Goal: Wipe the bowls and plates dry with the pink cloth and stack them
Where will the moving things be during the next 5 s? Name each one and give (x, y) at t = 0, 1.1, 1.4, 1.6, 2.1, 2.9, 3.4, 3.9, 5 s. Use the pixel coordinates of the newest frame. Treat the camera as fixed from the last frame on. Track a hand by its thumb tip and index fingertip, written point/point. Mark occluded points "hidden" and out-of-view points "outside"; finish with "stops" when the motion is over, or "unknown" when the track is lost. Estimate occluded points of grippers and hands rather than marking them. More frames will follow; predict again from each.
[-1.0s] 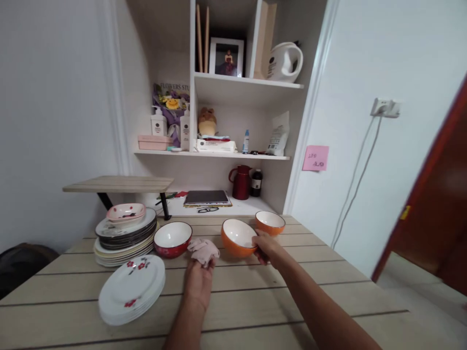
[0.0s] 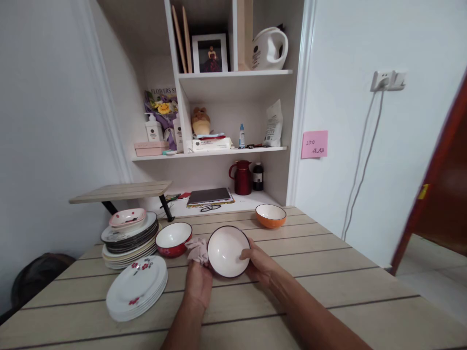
orange bowl with white interior: (228, 252) (227, 251) (222, 256) (221, 257) (232, 253) (225, 243) (237, 253) (228, 245) (227, 246)
pink cloth: (198, 250) (227, 249) (223, 256) (231, 264) (235, 255) (228, 248) (235, 252) (227, 248) (230, 247)
left hand: (205, 249)/(202, 246) (216, 258)/(210, 240) (242, 285)/(231, 243) (233, 275)/(233, 246) (237, 265)/(243, 258) (224, 258)/(235, 249) (234, 273)/(250, 267) (233, 265)/(245, 246) (236, 267)/(245, 247)
right hand: (242, 258)/(237, 238) (236, 237)/(234, 234) (234, 241)/(232, 233) (232, 241)/(230, 235) (239, 244)/(237, 227) (241, 245)/(241, 219) (246, 245)/(236, 230) (239, 241)/(235, 222) (238, 245)/(236, 220)

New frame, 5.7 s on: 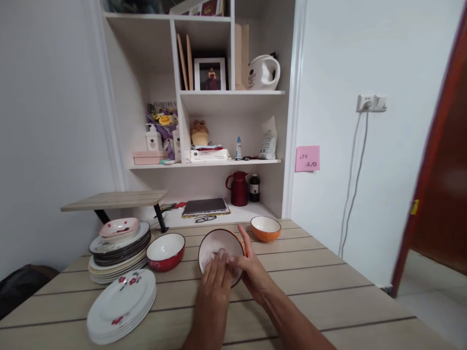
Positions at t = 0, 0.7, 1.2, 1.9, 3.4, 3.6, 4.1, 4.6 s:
orange bowl with white interior: (221, 257) (230, 272) (225, 248) (229, 277) (231, 256) (231, 254) (230, 266) (232, 255)
pink cloth: (221, 259) (228, 269) (227, 251) (223, 269) (234, 259) (231, 257) (228, 253) (233, 260)
left hand: (220, 280)/(231, 263) (228, 293)/(241, 282) (228, 271)/(241, 253) (220, 293)/(236, 286) (230, 282)/(243, 257) (236, 280)/(241, 255) (211, 260)/(237, 261) (212, 263)/(217, 247)
right hand: (232, 258)/(239, 228) (239, 259)/(230, 241) (239, 248)/(243, 223) (239, 270)/(227, 247) (241, 245)/(249, 225) (239, 253)/(241, 232) (243, 264)/(231, 243) (238, 249)/(231, 249)

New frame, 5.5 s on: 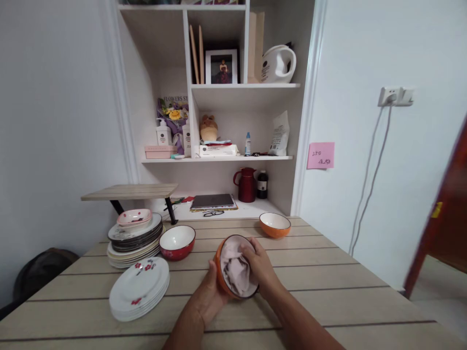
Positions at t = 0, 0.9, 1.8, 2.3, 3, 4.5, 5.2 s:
pink cloth: (236, 266) (237, 276) (231, 272) (234, 272) (235, 273) (232, 264) (234, 270)
right hand: (240, 247)/(243, 244) (242, 248)/(238, 241) (237, 282)/(220, 259) (247, 268)/(237, 263) (243, 273)/(232, 269) (241, 249)/(233, 240) (228, 279)/(224, 278)

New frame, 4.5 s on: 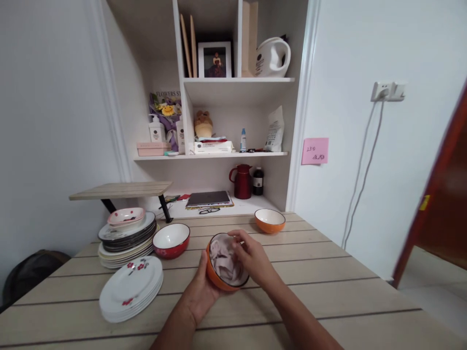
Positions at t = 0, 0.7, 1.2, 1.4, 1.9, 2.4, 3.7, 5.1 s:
orange bowl with white interior: (227, 262) (230, 267) (230, 266) (227, 266) (229, 267) (233, 271) (232, 267) (209, 253)
pink cloth: (225, 261) (228, 266) (229, 273) (222, 245) (223, 255) (229, 273) (226, 256) (208, 252)
left hand: (206, 251)/(228, 251) (212, 254)/(232, 254) (212, 253)/(232, 254) (210, 251)/(230, 250) (212, 252)/(233, 253) (215, 256)/(233, 256) (214, 253)/(231, 250) (189, 246)/(209, 241)
right hand: (235, 245)/(227, 237) (222, 276)/(217, 275) (231, 279)/(223, 277) (230, 255)/(220, 246) (228, 267)/(218, 265) (227, 279)/(223, 283) (232, 251)/(227, 250) (223, 279)/(225, 263)

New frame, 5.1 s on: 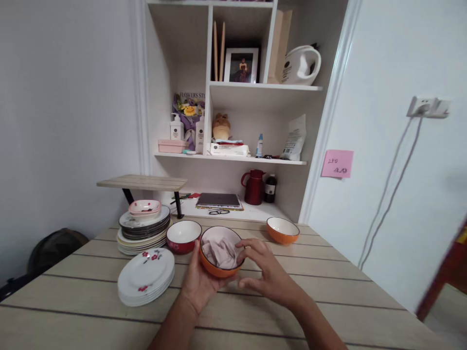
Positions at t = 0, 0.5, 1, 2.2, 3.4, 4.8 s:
orange bowl with white interior: (222, 253) (222, 255) (228, 262) (236, 272) (238, 271) (234, 269)
pink cloth: (220, 252) (220, 252) (235, 249) (235, 273) (236, 263) (230, 260)
left hand: (203, 243)/(221, 240) (206, 243)/(224, 241) (212, 248)/(217, 239) (218, 249)/(238, 252) (222, 250)/(240, 254) (219, 250)/(235, 254)
right hand: (237, 281)/(239, 265) (225, 276)/(235, 275) (229, 258)/(234, 272) (239, 277)/(233, 257) (239, 268)/(230, 258) (232, 263)/(229, 266)

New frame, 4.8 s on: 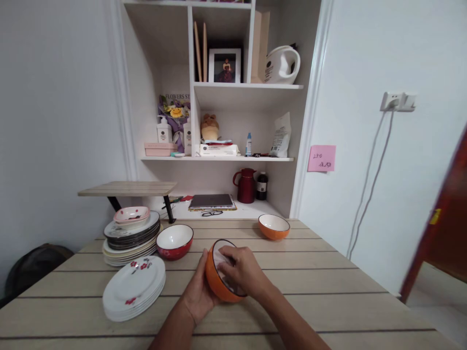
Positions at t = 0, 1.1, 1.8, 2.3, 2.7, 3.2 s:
orange bowl with white interior: (226, 271) (231, 277) (229, 279) (224, 269) (221, 265) (225, 256)
pink cloth: (223, 262) (228, 267) (225, 279) (229, 273) (228, 275) (236, 247)
left hand: (211, 253)/(227, 256) (213, 254)/(230, 256) (212, 253)/(234, 259) (207, 250)/(229, 255) (207, 249)/(227, 256) (229, 269)/(207, 240)
right hand: (224, 266)/(221, 269) (241, 259)/(225, 245) (231, 291)/(212, 266) (238, 280)/(215, 274) (230, 290)/(219, 272) (232, 248)/(230, 244)

